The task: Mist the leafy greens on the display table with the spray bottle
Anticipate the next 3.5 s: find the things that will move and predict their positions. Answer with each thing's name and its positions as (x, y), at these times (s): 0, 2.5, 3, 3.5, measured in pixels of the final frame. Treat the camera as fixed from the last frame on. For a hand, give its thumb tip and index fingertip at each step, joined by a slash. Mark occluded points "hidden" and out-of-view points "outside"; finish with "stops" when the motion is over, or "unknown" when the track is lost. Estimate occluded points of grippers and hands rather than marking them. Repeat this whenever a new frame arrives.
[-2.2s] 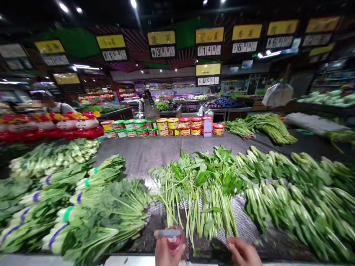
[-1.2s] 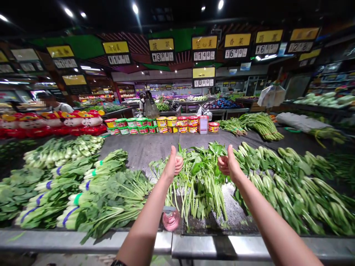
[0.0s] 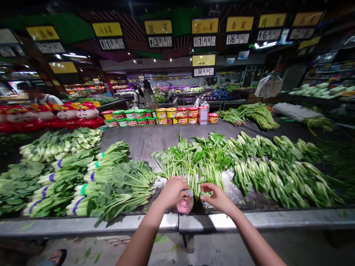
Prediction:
pink translucent spray bottle with gray top: (185, 202) outside (175, 256) (179, 249)
left hand: (189, 193)/(190, 195) (173, 250)/(182, 250) (176, 243)/(186, 236) (180, 234)/(191, 231)
right hand: (202, 197)/(200, 188) (166, 224)/(170, 210) (171, 214)/(175, 201) (176, 207)/(179, 200)

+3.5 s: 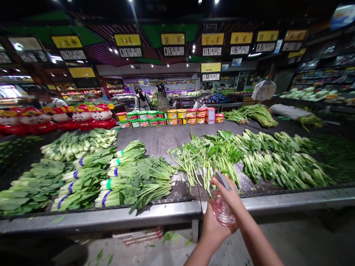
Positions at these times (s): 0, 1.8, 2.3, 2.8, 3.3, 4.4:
pink translucent spray bottle with gray top: (223, 205) (226, 220) (218, 218) (213, 209) (222, 201) (237, 201)
right hand: (214, 178)/(212, 176) (214, 190)/(212, 187) (205, 188)/(203, 185) (203, 181)/(200, 178) (209, 175)/(208, 172) (228, 171)/(225, 172)

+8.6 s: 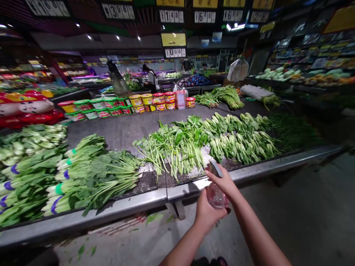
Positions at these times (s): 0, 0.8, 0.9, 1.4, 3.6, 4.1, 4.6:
pink translucent spray bottle with gray top: (216, 191) (231, 163) (230, 161) (233, 150) (246, 169) (246, 176) (250, 179)
right hand: (207, 171)/(206, 167) (222, 141)/(219, 148) (220, 139)/(220, 148) (224, 130)/(223, 137) (239, 146)/(235, 150) (241, 153)/(236, 157) (246, 156)/(241, 161)

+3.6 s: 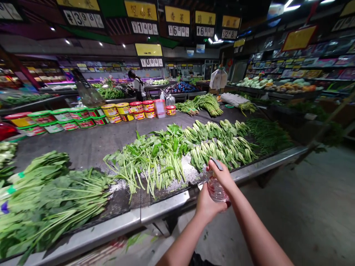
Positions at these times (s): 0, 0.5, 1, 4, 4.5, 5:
pink translucent spray bottle with gray top: (217, 186) (219, 194) (223, 196) (237, 150) (247, 147) (247, 147)
right hand: (210, 161)/(208, 165) (213, 168)/(210, 172) (218, 171)/(216, 176) (232, 133)/(228, 137) (240, 133)/(236, 131) (241, 131)/(238, 136)

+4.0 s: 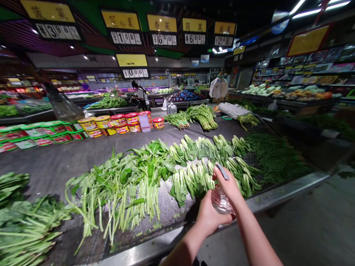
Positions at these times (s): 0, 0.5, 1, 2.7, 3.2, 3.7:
pink translucent spray bottle with gray top: (222, 196) (238, 190) (239, 190) (264, 170) (279, 171) (295, 177)
right hand: (215, 169)/(213, 171) (228, 167)/(225, 161) (230, 164)/(227, 169) (255, 149)/(249, 148) (268, 150)/(261, 148) (283, 155)/(276, 159)

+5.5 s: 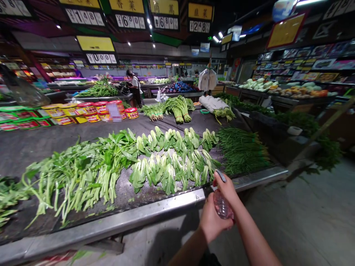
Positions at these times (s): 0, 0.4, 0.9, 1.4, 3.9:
pink translucent spray bottle with gray top: (222, 201) (225, 216) (226, 230) (211, 237) (180, 232)
left hand: (234, 226)/(222, 198) (237, 247)/(223, 208) outside/(225, 225) outside/(210, 230) (194, 261)/(179, 224)
right hand: (215, 173)/(215, 183) (219, 184)/(217, 187) (220, 193)/(219, 195) (204, 197)/(204, 205) (167, 198)/(170, 209)

